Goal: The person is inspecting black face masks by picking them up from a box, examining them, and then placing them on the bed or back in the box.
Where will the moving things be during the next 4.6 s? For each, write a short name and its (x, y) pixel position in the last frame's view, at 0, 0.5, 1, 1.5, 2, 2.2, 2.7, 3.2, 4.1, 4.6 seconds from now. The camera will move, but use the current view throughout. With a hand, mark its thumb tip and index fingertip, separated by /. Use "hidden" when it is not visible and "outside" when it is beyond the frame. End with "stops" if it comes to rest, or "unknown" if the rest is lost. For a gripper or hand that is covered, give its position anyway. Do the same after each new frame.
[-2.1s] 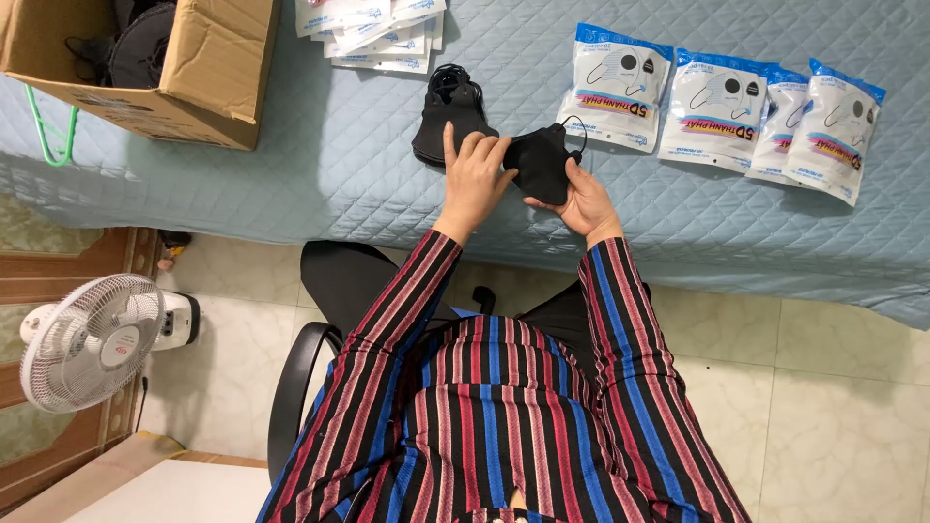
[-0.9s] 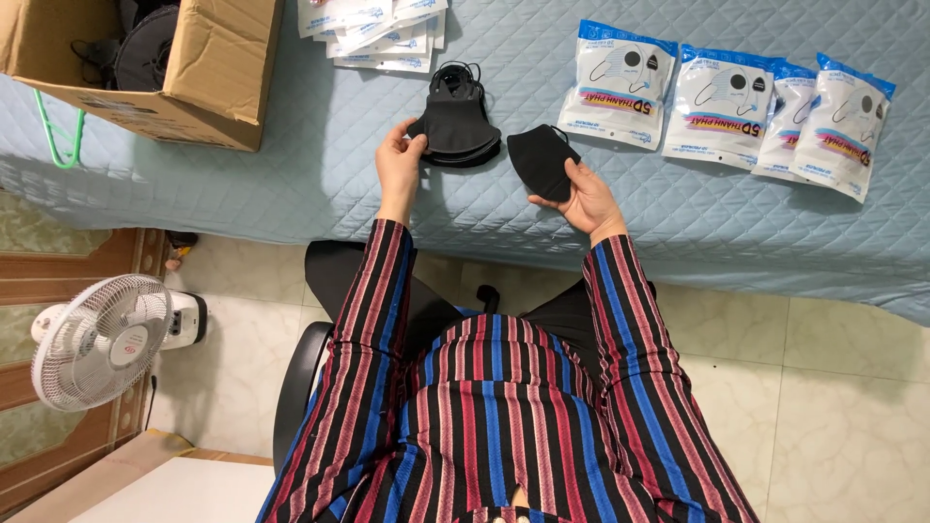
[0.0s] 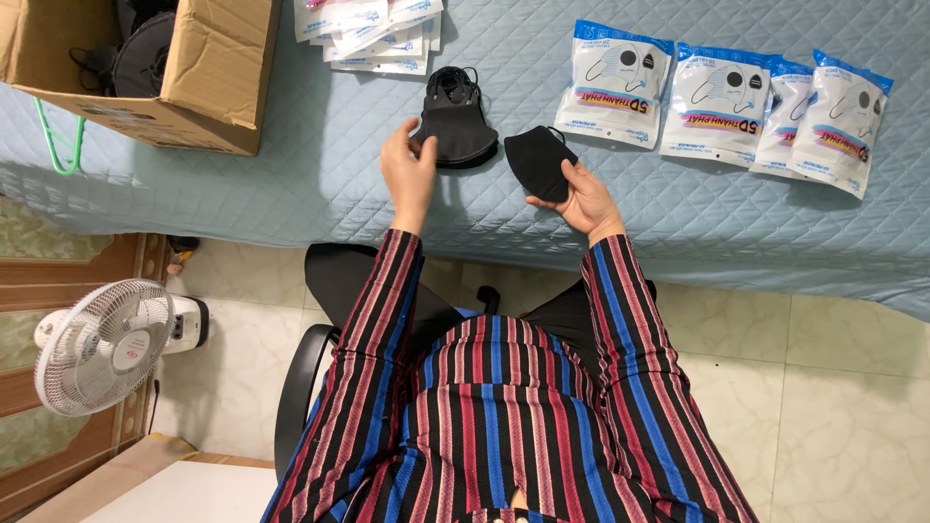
black face mask: (539, 161) (539, 171) (487, 103) (455, 128) hidden hidden hidden hidden hidden hidden
stack of black face masks: (456, 131) (456, 131) (456, 131) (456, 131) (456, 130) (456, 137) (488, 178) (509, 203) (542, 220) (561, 187)
left hand: (433, 139)/(417, 120) (521, 160)/(523, 141) (455, 106)/(448, 73) (429, 134)/(411, 109) (458, 144)/(424, 125) (466, 152)/(435, 136) (504, 190)/(480, 145) (504, 203)/(457, 134) (511, 206)/(492, 172) (500, 171)/(489, 156)
right hand: (561, 159)/(545, 149) (555, 167)/(541, 155) (558, 164)/(539, 143) (561, 163)/(542, 140) (561, 163)/(542, 141) (560, 164)/(541, 142) (546, 165)/(533, 146) (517, 190)/(519, 174) (528, 195)/(547, 154) (521, 205)/(522, 185)

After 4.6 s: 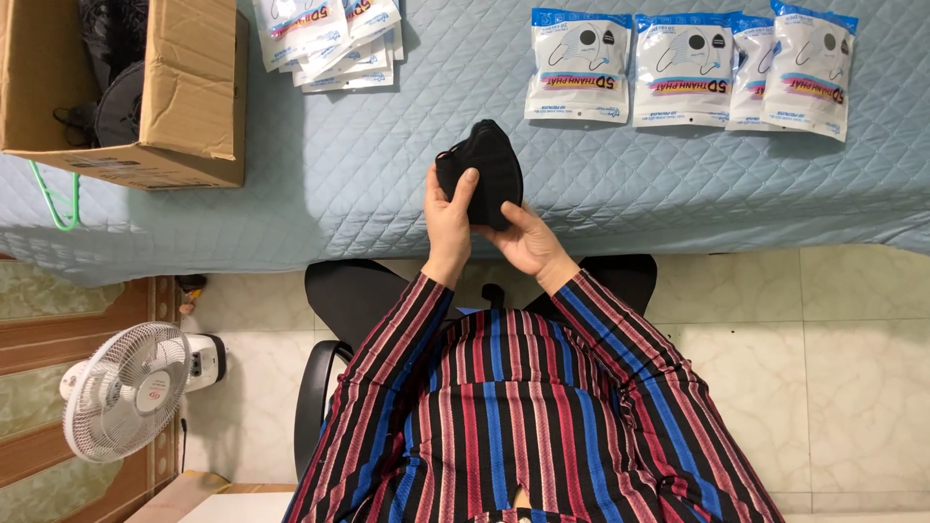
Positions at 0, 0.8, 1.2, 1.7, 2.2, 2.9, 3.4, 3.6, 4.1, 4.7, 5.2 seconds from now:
stack of black face masks: (484, 173) (501, 177) (511, 177) (594, 142) (714, 68) (712, 70) (706, 73) (707, 68) (489, 130) (417, 150) (433, 150)
white and blue mask pouch: (302, 26) (302, 26) (302, 26) (302, 26) (302, 26) (302, 26) (302, 26) (302, 26) (302, 26) (302, 26) outside
left hand: (471, 171)/(459, 157) (494, 180)/(444, 135) (494, 181)/(478, 148) (479, 173)/(458, 142) (475, 184)/(461, 153) (475, 184)/(461, 152) (475, 185)/(461, 153) (476, 186)/(462, 154) (488, 168)/(456, 132) (423, 144)/(353, 110) (306, 47)/(308, 37)
right hand: (499, 200)/(496, 181) (510, 195)/(516, 173) (515, 192)/(521, 170) (600, 145)/(609, 137) (724, 73)/(729, 71) (732, 72)/(761, 70) (726, 76)/(757, 70) (729, 71)/(759, 66) (512, 131)/(522, 116) (497, 153)/(494, 144) (504, 146)/(496, 143)

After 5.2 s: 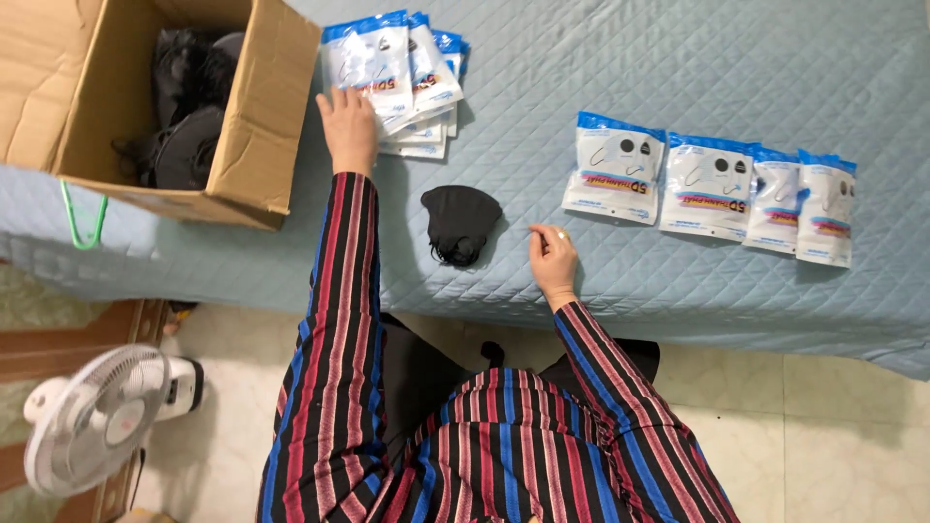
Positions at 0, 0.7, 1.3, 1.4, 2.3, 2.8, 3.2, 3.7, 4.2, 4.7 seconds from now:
stack of black face masks: (461, 222) (461, 222) (461, 222) (461, 222) (461, 222) (461, 222) (461, 222) (461, 222) (464, 217) (479, 248)
white and blue mask pouch: (369, 70) (491, 136) (584, 302) (560, 308) (568, 311) (556, 317) (540, 304) (583, 263) (585, 258) (573, 247)
left hand: (359, 111)/(362, 102) (445, 164)/(447, 167) (585, 327)/(592, 333) (587, 348)/(595, 339) (571, 388)/(552, 368) (571, 364)/(559, 368) (569, 352)/(562, 357) (480, 254)/(446, 223) (474, 220)/(431, 212) (491, 258)/(455, 225)
right hand: (537, 233)/(530, 228) (562, 225)/(557, 220) (588, 335)/(580, 322) (583, 333)/(575, 332) (553, 349)/(550, 338) (548, 379)/(539, 360) (573, 336)/(558, 305) (611, 305)/(610, 272) (611, 298)/(613, 263) (599, 285)/(603, 247)

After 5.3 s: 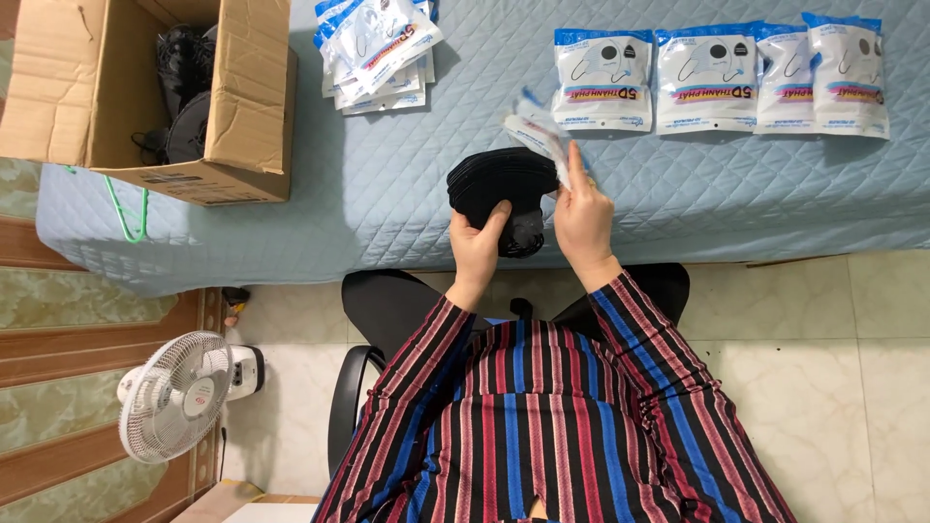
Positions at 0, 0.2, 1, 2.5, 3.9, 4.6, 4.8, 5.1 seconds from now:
stack of black face masks: (501, 190) (500, 191) (504, 205) (511, 225) hidden hidden hidden hidden
white and blue mask pouch: (541, 134) (550, 133) (540, 159) (546, 161) (530, 172) (558, 190) (569, 182) (555, 184)
left hand: (503, 204)/(484, 180) (499, 202)/(482, 180) (509, 193)/(504, 184) (520, 183)/(512, 182) (513, 213)/(511, 190) (528, 214)/(530, 187) (519, 205)/(521, 183) (527, 196)/(536, 183)
right hand: (570, 185)/(574, 146) (563, 178)/(570, 146) (529, 197)/(531, 164) (525, 194)/(520, 168) (521, 224)/(538, 180) (565, 189)/(546, 190) (579, 182)/(560, 181) (561, 194)/(544, 193)

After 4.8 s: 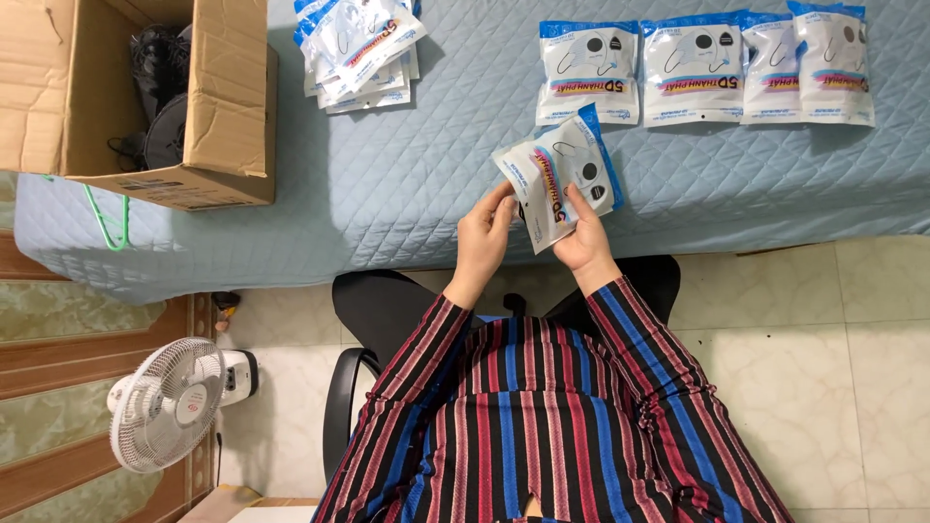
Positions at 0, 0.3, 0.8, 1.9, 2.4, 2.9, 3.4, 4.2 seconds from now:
white and blue mask pouch: (559, 177) (546, 179) (557, 184) (669, 99) (731, 87) (723, 29) stops
stack of black face masks: hidden hidden hidden hidden hidden hidden (149, 46) (186, 97)
left hand: (509, 201)/(510, 179) (517, 192)/(527, 178) (500, 203)/(480, 178) (496, 210)/(482, 183) (506, 217)/(492, 180) (505, 211)/(496, 170) (320, 126)/(330, 107) (190, 80)/(173, 88)
right hand: (570, 176)/(550, 175) (551, 189)/(535, 188) (539, 212)/(539, 190) (691, 115)/(698, 105) (755, 107)/(771, 99) (544, 166)/(539, 149) (475, 150)/(483, 124) (456, 146)/(459, 120)

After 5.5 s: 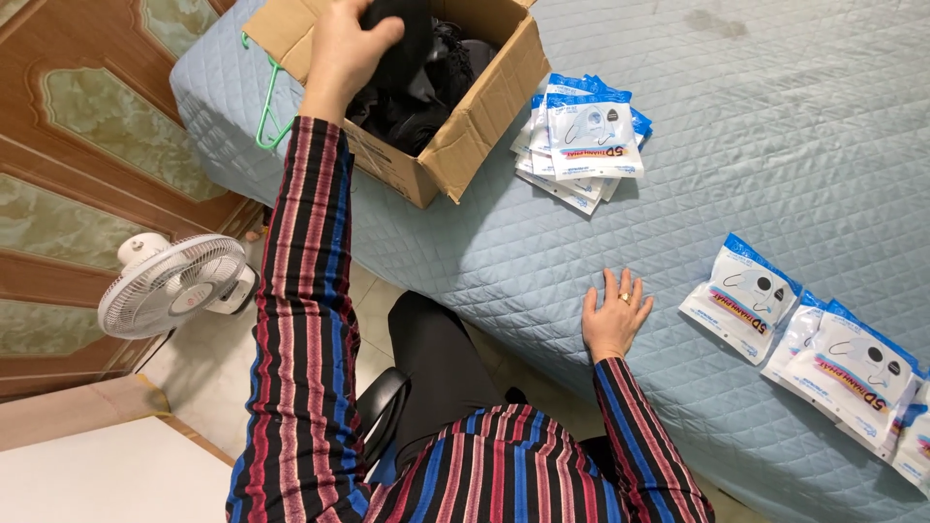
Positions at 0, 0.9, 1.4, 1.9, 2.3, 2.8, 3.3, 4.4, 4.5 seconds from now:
stack of black face masks: (398, 36) (602, 366) (605, 347) (639, 308) (637, 330) (629, 321) (633, 350) (656, 344) (662, 352)
left hand: (396, 27)/(389, 20) (613, 357)/(619, 329) (615, 334)/(610, 321) (625, 318)/(641, 314) (615, 355)/(632, 355) (603, 312)/(586, 308) (632, 344)/(613, 330) (616, 312)/(617, 305) (612, 299)/(613, 290)
right hand: (593, 290)/(606, 271) (597, 363)/(611, 318) (611, 376)/(607, 362) (667, 352)/(649, 343) (660, 334)/(640, 330) (641, 334)/(640, 324) (634, 356)/(619, 331) (665, 334)/(638, 319) (670, 338)/(644, 322)

